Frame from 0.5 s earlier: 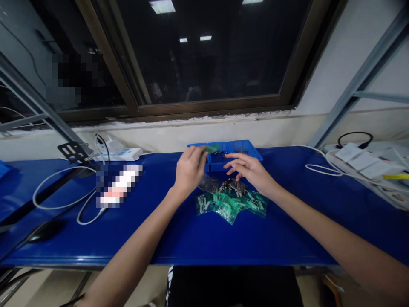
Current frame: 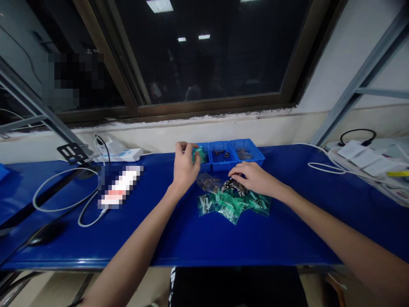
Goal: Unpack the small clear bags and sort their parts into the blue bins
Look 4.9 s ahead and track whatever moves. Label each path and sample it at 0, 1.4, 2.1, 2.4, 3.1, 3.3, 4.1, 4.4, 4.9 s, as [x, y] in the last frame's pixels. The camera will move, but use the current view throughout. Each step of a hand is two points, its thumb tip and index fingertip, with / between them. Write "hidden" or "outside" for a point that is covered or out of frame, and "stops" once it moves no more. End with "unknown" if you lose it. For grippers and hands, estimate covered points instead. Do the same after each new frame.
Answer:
small black component: hidden [228, 180] [226, 171] stops
left hand: [197, 154]/[199, 149] [224, 182]/[227, 183] [227, 167]/[228, 171] [225, 168]/[228, 171] [227, 171]/[227, 174] [226, 172]/[227, 175] [228, 168]/[228, 173] [224, 169]/[225, 168] [227, 171]/[226, 171]
right hand: [234, 175]/[228, 179] [234, 174]/[229, 179] [228, 174]/[229, 176] [229, 171]/[229, 175] [231, 170]/[226, 169] [230, 172]/[226, 171] [228, 175]/[226, 170] [228, 171]/[227, 170] [229, 167]/[228, 174]

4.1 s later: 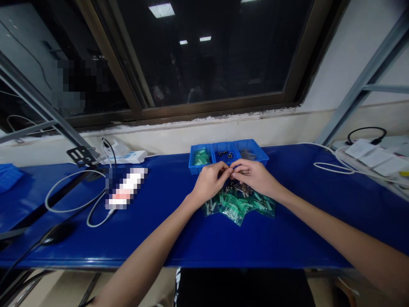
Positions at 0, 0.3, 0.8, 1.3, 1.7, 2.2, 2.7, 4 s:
left hand: [232, 170]/[231, 174] [228, 170]/[228, 169] [231, 172]/[230, 172] [230, 172]/[230, 172] [230, 170]/[230, 171] [232, 173]/[232, 176] [232, 171]/[232, 171] [227, 186]/[224, 177]
right hand: [232, 176]/[229, 171] [232, 172]/[231, 171] [233, 169]/[232, 175] [233, 170]/[231, 170] [232, 174]/[229, 174] [232, 170]/[232, 170] [232, 172]/[230, 176] [232, 180]/[230, 182]

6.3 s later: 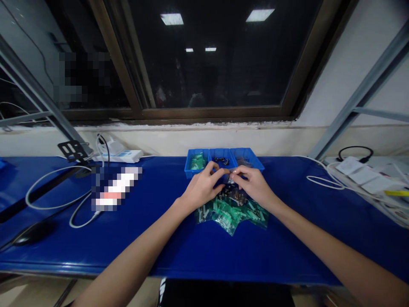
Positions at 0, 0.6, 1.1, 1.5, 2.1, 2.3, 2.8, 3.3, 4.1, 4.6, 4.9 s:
small clear bag of parts: [230, 176] [228, 175] [226, 177] [229, 177] [228, 170] [244, 158] [243, 162] [247, 162] stops
left hand: [223, 183]/[228, 173] [227, 185]/[228, 179] [225, 184]/[226, 176] [225, 183]/[228, 175] [223, 176]/[224, 166] [221, 176]/[223, 165] [221, 177]/[224, 170] [215, 192]/[221, 183] [207, 183]/[205, 182] [204, 187]/[209, 181] [206, 182]/[216, 176]
right hand: [230, 175]/[232, 181] [231, 174]/[225, 170] [227, 179]/[220, 180] [229, 177]/[228, 188] [239, 168]/[233, 171] [253, 155]/[247, 157] [246, 165]/[242, 166] [229, 189]/[227, 188] [229, 186]/[225, 186] [228, 187]/[222, 189] [228, 186]/[222, 188]

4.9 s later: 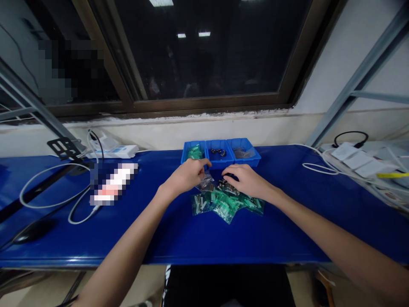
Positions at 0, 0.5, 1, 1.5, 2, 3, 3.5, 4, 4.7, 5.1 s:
small clear bag of parts: [206, 181] [221, 166] [223, 164] [221, 165] [224, 164] [224, 167] [220, 166] [224, 162] [240, 153] [243, 152]
left hand: [203, 173]/[212, 167] [217, 168]/[224, 161] [216, 170]/[225, 161] [218, 166]/[220, 166] [218, 170]/[223, 164] [215, 173]/[225, 166] [218, 166]/[220, 165] [220, 170]/[224, 165] [218, 167]/[220, 164] [219, 178]/[222, 177]
right hand: [224, 177]/[219, 179] [224, 169]/[224, 170] [227, 164]/[227, 161] [227, 167]/[223, 165] [227, 163]/[229, 169] [225, 168]/[224, 166] [224, 172]/[222, 164] [227, 163]/[230, 170] [243, 156]/[241, 158] [233, 174]/[224, 176]

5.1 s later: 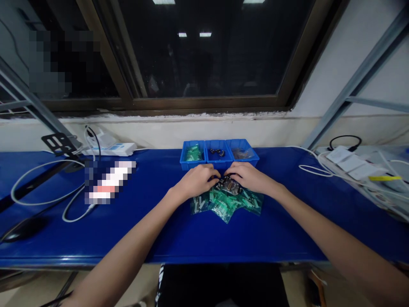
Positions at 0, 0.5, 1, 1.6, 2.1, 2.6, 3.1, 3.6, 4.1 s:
left hand: [217, 177]/[220, 177] [217, 173]/[221, 171] [222, 175]/[220, 172] [220, 172]/[220, 171] [218, 171]/[222, 167] [220, 169]/[221, 168] [218, 169]/[218, 171] [222, 173]/[219, 173] [221, 169]/[222, 166]
right hand: [231, 174]/[222, 176] [232, 173]/[225, 176] [224, 172]/[220, 170] [226, 173]/[220, 173] [222, 171]/[222, 176] stops

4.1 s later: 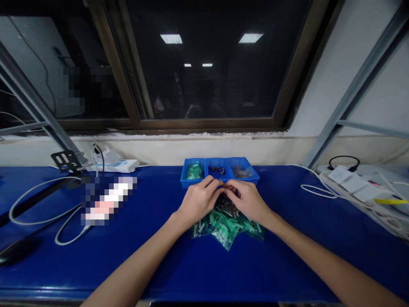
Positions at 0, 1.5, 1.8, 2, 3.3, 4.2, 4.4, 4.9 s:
small clear bag of parts: hidden [231, 209] [231, 209] [231, 209] [232, 207] [224, 193] [222, 186] [223, 189]
right hand: [225, 189]/[226, 195] [222, 191]/[219, 188] [223, 187]/[220, 190] [223, 187]/[221, 193] [227, 199]/[225, 197] [222, 190]/[224, 195] [224, 187]/[230, 195] [224, 185]/[228, 193]

